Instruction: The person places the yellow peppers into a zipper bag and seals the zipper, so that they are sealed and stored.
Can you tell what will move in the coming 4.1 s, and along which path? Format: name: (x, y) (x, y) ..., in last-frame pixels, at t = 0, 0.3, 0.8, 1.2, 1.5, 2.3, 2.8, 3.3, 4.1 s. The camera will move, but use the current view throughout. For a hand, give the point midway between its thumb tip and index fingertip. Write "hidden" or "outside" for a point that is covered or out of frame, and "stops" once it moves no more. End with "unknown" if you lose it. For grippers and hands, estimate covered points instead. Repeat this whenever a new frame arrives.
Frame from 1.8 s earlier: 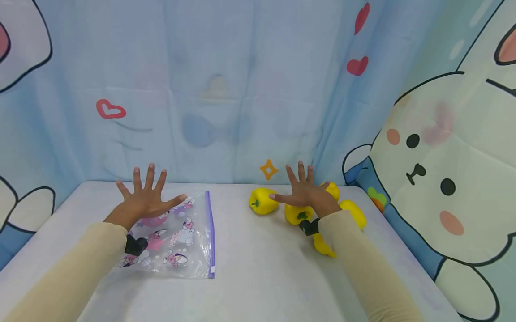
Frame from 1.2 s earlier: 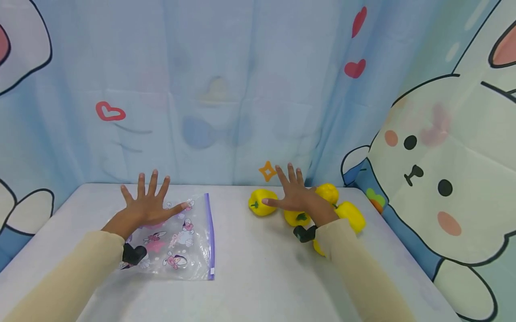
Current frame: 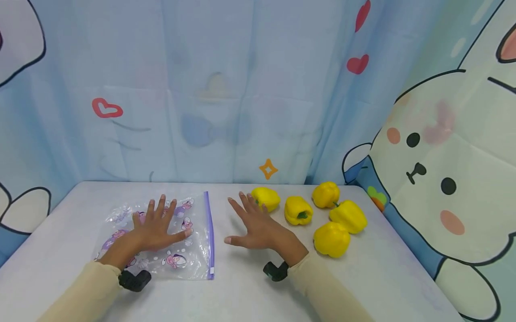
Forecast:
left hand: (199, 215) (202, 223) (205, 227) (214, 229) (216, 236) (207, 238) (202, 238) (211, 233) (211, 238)

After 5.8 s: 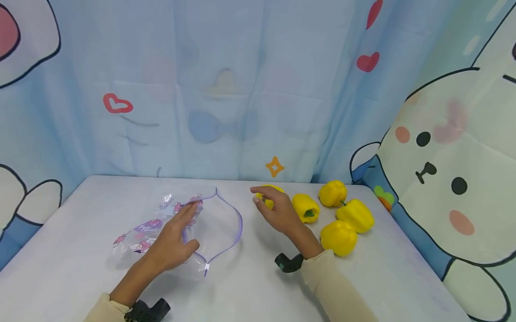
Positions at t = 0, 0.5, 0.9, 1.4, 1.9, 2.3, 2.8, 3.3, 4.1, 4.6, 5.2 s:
yellow bell pepper: (270, 196) (270, 196) (267, 198) (264, 201) (261, 196) (254, 193) (252, 190) (247, 189) (219, 217) (218, 221) (218, 224)
right hand: (268, 193) (278, 190) (281, 195) (279, 197) (275, 193) (269, 189) (268, 187) (265, 188) (239, 213) (237, 217) (236, 219)

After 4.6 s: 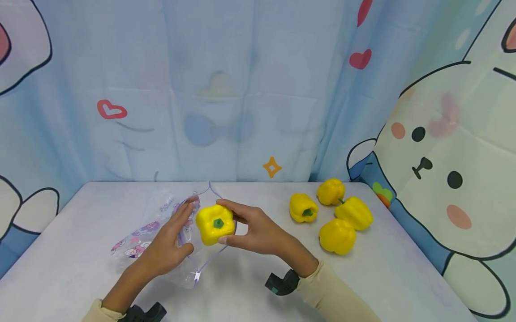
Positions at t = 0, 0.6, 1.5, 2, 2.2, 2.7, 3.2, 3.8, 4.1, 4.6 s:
yellow bell pepper: (215, 224) (216, 227) (206, 226) (199, 232) (199, 234) (197, 238) (197, 240) stops
left hand: (210, 221) (208, 220) (206, 220) (201, 216) stops
right hand: (234, 219) (233, 221) (232, 219) (232, 219) (231, 217) (236, 211) (260, 200) (287, 194) (297, 191) (306, 192)

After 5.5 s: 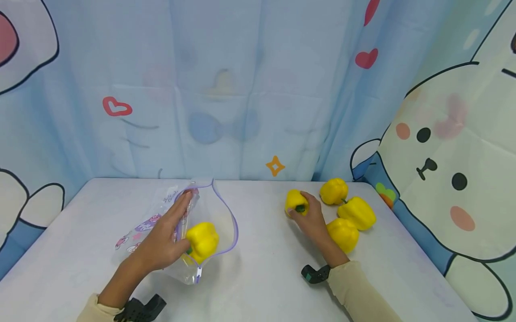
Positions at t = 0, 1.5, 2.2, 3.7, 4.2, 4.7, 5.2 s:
yellow bell pepper: (297, 203) (280, 206) (266, 209) (225, 237) (213, 239) (218, 231) (216, 232)
right hand: (309, 200) (294, 200) (283, 204) (246, 229) (232, 233) (232, 228) (236, 224)

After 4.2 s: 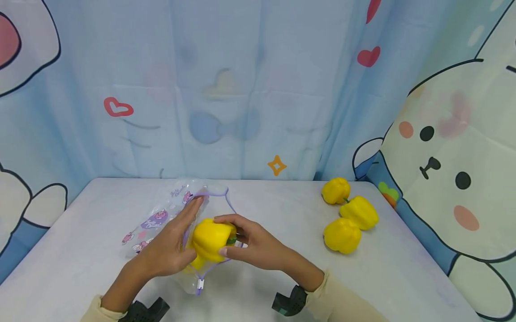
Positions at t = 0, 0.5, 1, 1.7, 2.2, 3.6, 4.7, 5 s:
clear printed zipper bag with purple zip: (183, 229) (183, 226) (185, 225) (198, 219) (199, 234) (202, 238) stops
yellow bell pepper: (214, 240) (219, 232) (216, 233) (215, 227) (208, 250) stops
right hand: (233, 233) (233, 228) (237, 224) (247, 208) (247, 234) (323, 226) (371, 221) (369, 222)

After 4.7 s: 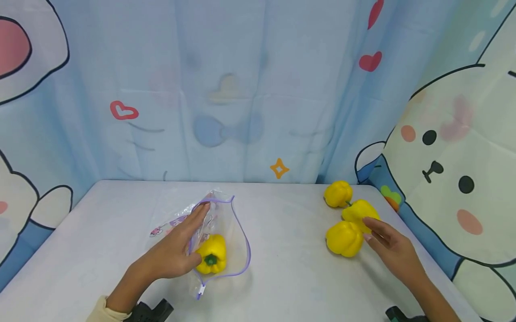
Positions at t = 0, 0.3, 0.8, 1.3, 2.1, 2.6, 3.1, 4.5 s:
yellow bell pepper: (344, 239) (344, 239) (343, 239) (339, 237) (318, 234) (302, 235) (285, 235) (228, 255)
right hand: (374, 224) (372, 225) (362, 223) (357, 220) (337, 218) (322, 219) (307, 219) (250, 235)

